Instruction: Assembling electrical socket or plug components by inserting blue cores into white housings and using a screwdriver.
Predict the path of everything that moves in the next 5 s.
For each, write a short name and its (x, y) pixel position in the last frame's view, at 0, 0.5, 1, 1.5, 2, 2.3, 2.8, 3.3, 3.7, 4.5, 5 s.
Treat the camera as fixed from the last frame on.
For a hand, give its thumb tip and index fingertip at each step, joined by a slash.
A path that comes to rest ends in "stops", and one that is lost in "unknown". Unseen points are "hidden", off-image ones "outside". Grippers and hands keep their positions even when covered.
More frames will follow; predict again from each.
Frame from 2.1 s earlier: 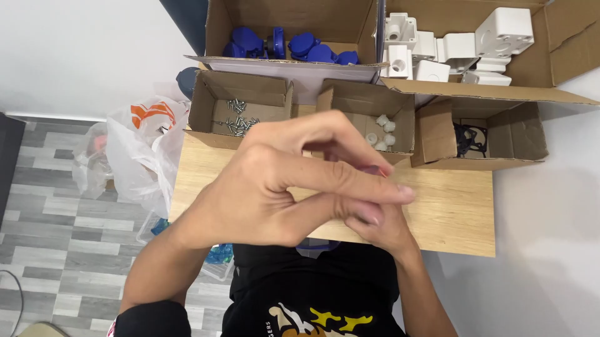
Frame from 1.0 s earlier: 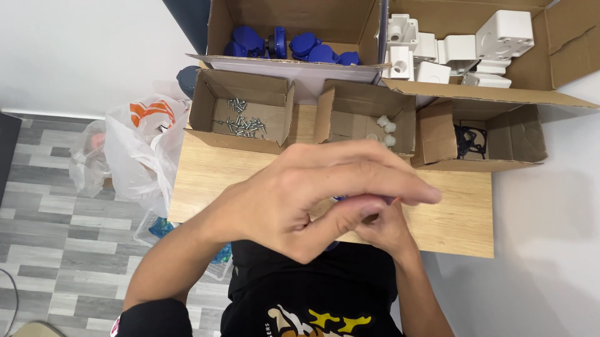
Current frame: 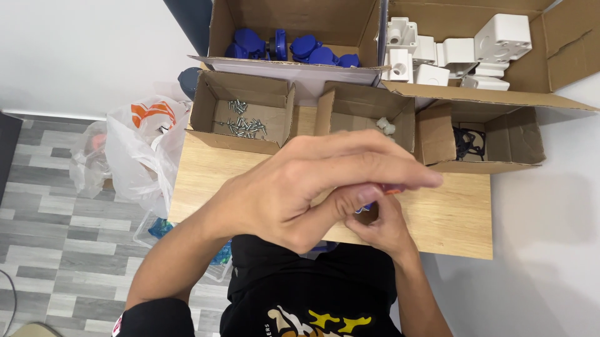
orange-handled screwdriver: (389, 190) (381, 187) (370, 173) (372, 168) (373, 164) (371, 173) (368, 189) (365, 183) (370, 190) (373, 189) (381, 179)
white socket with blue cap: (363, 206) (340, 195) (350, 194) (361, 203) (343, 197) (361, 204) (351, 196) (355, 199) (353, 200) (349, 195) (357, 201)
left hand: (374, 187)/(427, 178) (389, 180)/(429, 175) (366, 172)/(416, 170) (373, 173)/(436, 167) (413, 205)/(428, 176) (367, 174)/(433, 182) (406, 229)/(424, 177) (348, 176)/(424, 178) (404, 210)/(426, 173) (407, 221)/(428, 169) (366, 168)/(422, 168)
right hand: (348, 213)/(359, 202) (343, 209)/(357, 201) (342, 209)/(352, 193) (342, 206)/(349, 177) (346, 211)/(353, 193) (342, 207)/(346, 198) (348, 209)/(351, 204) (343, 207)/(351, 186) (346, 210)/(354, 195) (338, 205)/(340, 180) (345, 208)/(357, 181)

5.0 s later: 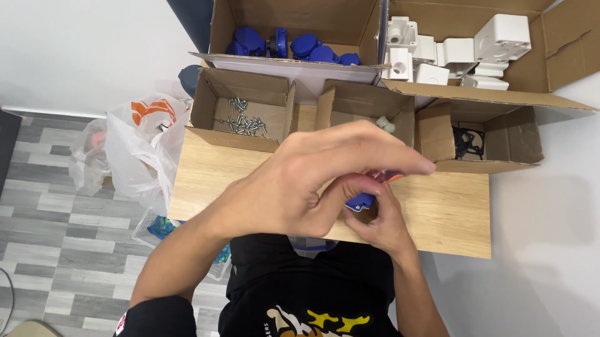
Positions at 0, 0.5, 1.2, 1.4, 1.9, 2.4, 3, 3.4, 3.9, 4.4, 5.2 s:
orange-handled screwdriver: (382, 176) (379, 155) (367, 174) (374, 154) (362, 175) (368, 174) (334, 178) (139, 92) (191, 83) (175, 91) (162, 105)
white socket with blue cap: (357, 200) (350, 196) (347, 189) (348, 178) (354, 199) (357, 199) (355, 198) (354, 193) stops
left hand: (368, 165)/(424, 165) (398, 206)/(415, 160) (397, 202)/(413, 147) (372, 155)/(412, 150) (351, 169)/(402, 166) (376, 190)/(418, 158) (345, 178)/(374, 142) (177, 91)/(26, 50) (208, 89)/(172, 60) (199, 93)/(143, 70) (194, 101)/(118, 92)
right hand: (346, 208)/(358, 181) (347, 209)/(361, 204) (346, 210)/(357, 201) (345, 211)/(357, 196) (344, 211)/(357, 185) (345, 210)/(355, 188) (346, 209)/(353, 189) (344, 213)/(350, 187) stops

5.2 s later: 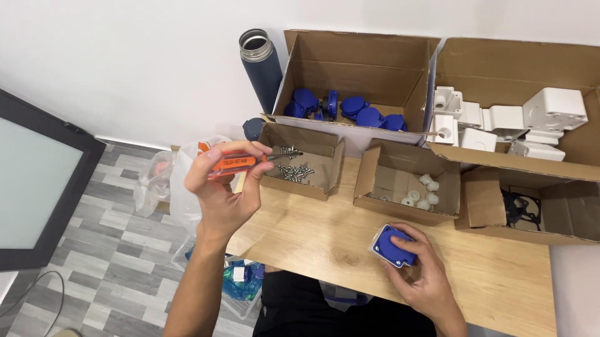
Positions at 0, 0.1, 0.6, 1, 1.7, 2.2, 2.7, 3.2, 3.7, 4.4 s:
orange-handled screwdriver: (244, 163) (249, 160) (264, 149) (268, 151) (234, 188) (257, 262) (267, 276) (284, 272) (290, 274) (289, 325)
small silver screw: hidden hidden hidden hidden (327, 162) (370, 231) (377, 251) (395, 283) (396, 300) outside
left hand: (264, 158)/(220, 156) (267, 157)/(230, 151) (270, 148)/(256, 140) (277, 149)/(265, 137) (256, 181)/(187, 195) (279, 262)/(197, 271) (287, 281)/(209, 281) (290, 277)/(230, 257) (293, 278)/(243, 253) (298, 332)/(221, 287)
right hand: (383, 267)/(391, 241) (384, 266)/(391, 241) (384, 266)/(392, 241) (384, 266)/(391, 241) (383, 266)/(393, 238) (371, 255)/(389, 230) (376, 246)/(377, 238) (397, 286)/(403, 277) (399, 301)/(401, 296) outside

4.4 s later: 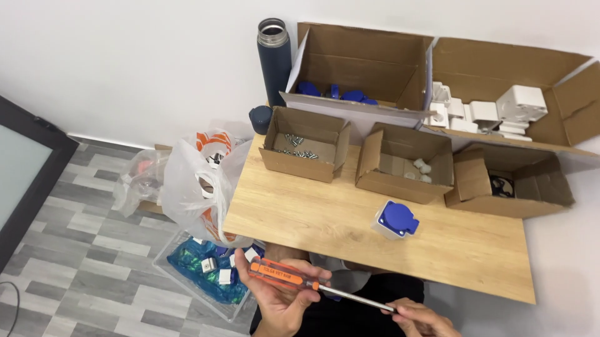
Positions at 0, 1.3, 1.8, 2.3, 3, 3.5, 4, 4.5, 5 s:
orange-handled screwdriver: (307, 284) outside outside (522, 219) (472, 201) (472, 203) (468, 202) stops
white socket with blue cap: (396, 220) (396, 220) (400, 214) (385, 227) stops
small silver screw: (395, 311) hidden (444, 276) (425, 240) (415, 233) stops
left hand: (316, 290)/(239, 252) outside (428, 247)/(414, 196) (394, 248)/(409, 222) (392, 247)/(406, 224) stops
right hand: (398, 316)/(395, 304) outside/(442, 331) outside (541, 212)/(582, 181) (488, 200)/(503, 162) (466, 196)/(501, 162) (462, 197)/(495, 169) (475, 203)/(484, 158) (445, 204)/(484, 167)

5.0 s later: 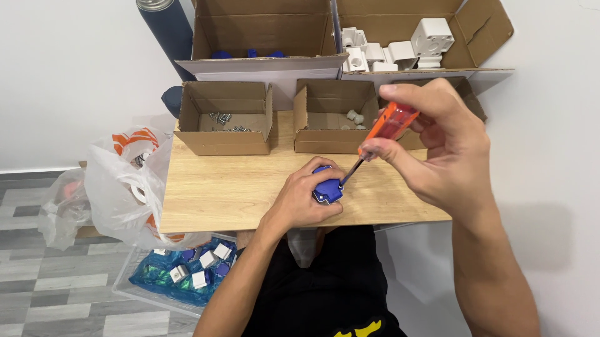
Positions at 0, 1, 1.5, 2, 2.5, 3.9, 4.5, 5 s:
right hand: (364, 144)/(387, 95) (351, 148)/(381, 94) (360, 154)/(379, 101) (376, 145)/(376, 83) (359, 140)/(383, 89) (357, 146)/(374, 88) (357, 141)/(377, 83) (346, 148)/(385, 98)

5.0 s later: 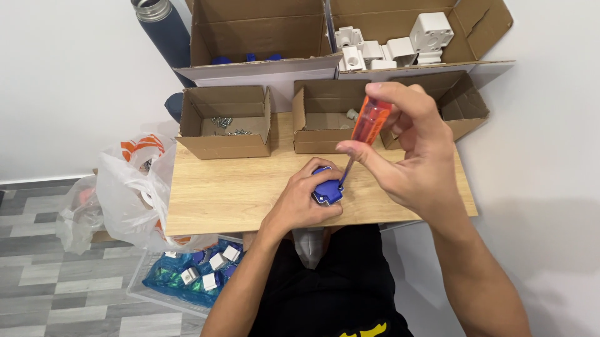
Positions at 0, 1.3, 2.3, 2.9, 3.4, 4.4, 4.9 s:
orange-handled screwdriver: (366, 129) (359, 137) (363, 135) (363, 139) (366, 140) (449, 175) (394, 169)
white socket with blue cap: (327, 189) (327, 189) (327, 189) (326, 190) (330, 192) (318, 190) (314, 188)
left hand: (337, 205)/(345, 178) (336, 204)/(344, 180) (337, 206)/(345, 179) (337, 206)/(344, 181) (344, 209)/(344, 177) (333, 193)/(325, 176) (326, 190)/(325, 177)
right hand: (338, 146)/(372, 94) (363, 143)/(361, 88) (334, 152)/(366, 95) (347, 152)/(364, 100) (350, 134)/(371, 103) (468, 158)/(459, 167) (403, 162)/(391, 161)

